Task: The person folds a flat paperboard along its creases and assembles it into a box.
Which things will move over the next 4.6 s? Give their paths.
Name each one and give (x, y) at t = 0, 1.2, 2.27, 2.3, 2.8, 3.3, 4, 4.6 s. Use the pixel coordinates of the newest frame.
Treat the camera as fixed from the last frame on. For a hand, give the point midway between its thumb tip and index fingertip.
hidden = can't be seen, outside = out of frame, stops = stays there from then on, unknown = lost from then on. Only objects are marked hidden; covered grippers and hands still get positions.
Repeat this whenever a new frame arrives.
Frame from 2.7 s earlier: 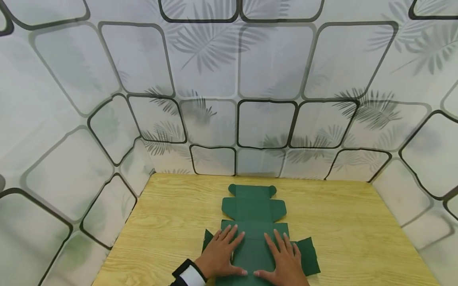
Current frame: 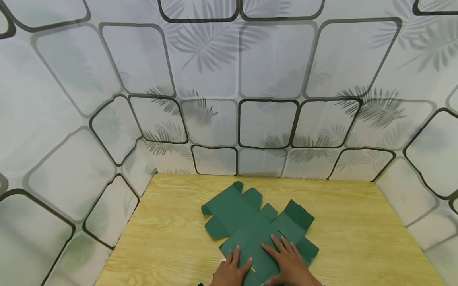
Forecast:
left hand: (250, 264) (243, 266) (255, 270) (256, 270) (235, 253) (239, 262) (253, 262) (248, 265)
right hand: (262, 261) (267, 257) (264, 261) (264, 261) (267, 260) (274, 255) (255, 266) (258, 267)

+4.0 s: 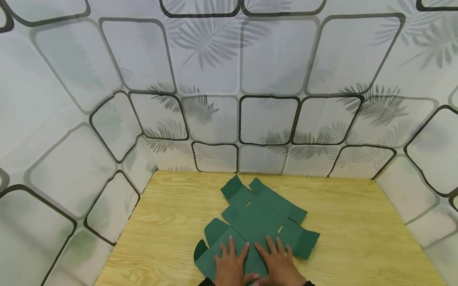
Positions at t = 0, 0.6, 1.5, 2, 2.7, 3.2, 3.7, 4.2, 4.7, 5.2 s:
left hand: (253, 259) (249, 261) (251, 272) (258, 274) (232, 203) (249, 207) (249, 207) (229, 235) (248, 244) unknown
right hand: (255, 262) (258, 264) (266, 266) (258, 270) stops

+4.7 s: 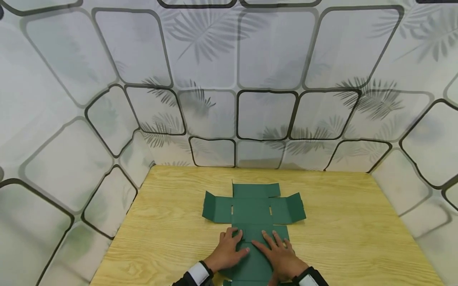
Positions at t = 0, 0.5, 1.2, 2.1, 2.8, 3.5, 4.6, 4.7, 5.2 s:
right hand: (257, 263) (257, 262) (257, 195) (255, 201) (255, 209) (253, 209) unknown

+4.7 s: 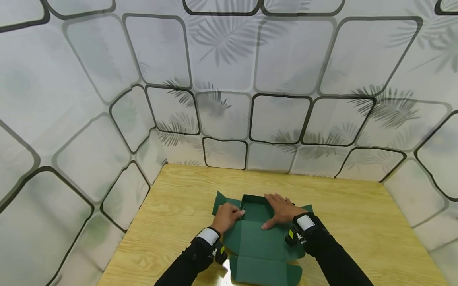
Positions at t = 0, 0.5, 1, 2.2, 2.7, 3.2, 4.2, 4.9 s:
left hand: (240, 215) (233, 199) (235, 198) (244, 204) (244, 203) (243, 203) (244, 207) (243, 209)

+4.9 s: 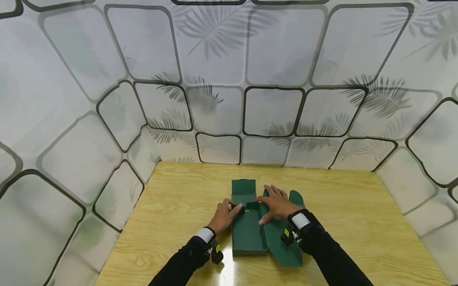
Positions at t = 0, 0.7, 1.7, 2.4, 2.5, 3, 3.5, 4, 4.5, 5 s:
left hand: (238, 204) (233, 200) (238, 205) (240, 206) (240, 206) (237, 203) (238, 205) (239, 209) (243, 211) (243, 212)
right hand: (257, 211) (258, 212) (257, 206) (255, 205) (254, 208) (254, 211) (253, 217) stops

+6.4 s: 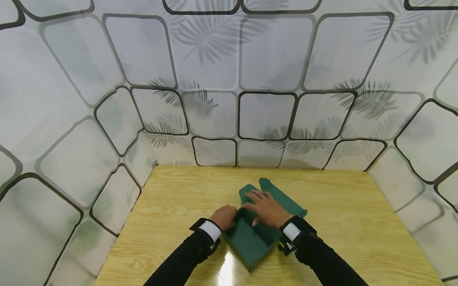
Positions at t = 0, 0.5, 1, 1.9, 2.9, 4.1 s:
dark green paperboard box: (260, 226) (254, 216) (254, 216) (253, 217) (257, 221) (257, 223)
left hand: (233, 221) (232, 221) (229, 210) (236, 203) (234, 188) (243, 221)
right hand: (248, 216) (260, 213) (279, 201) (269, 202) (280, 190) (275, 223)

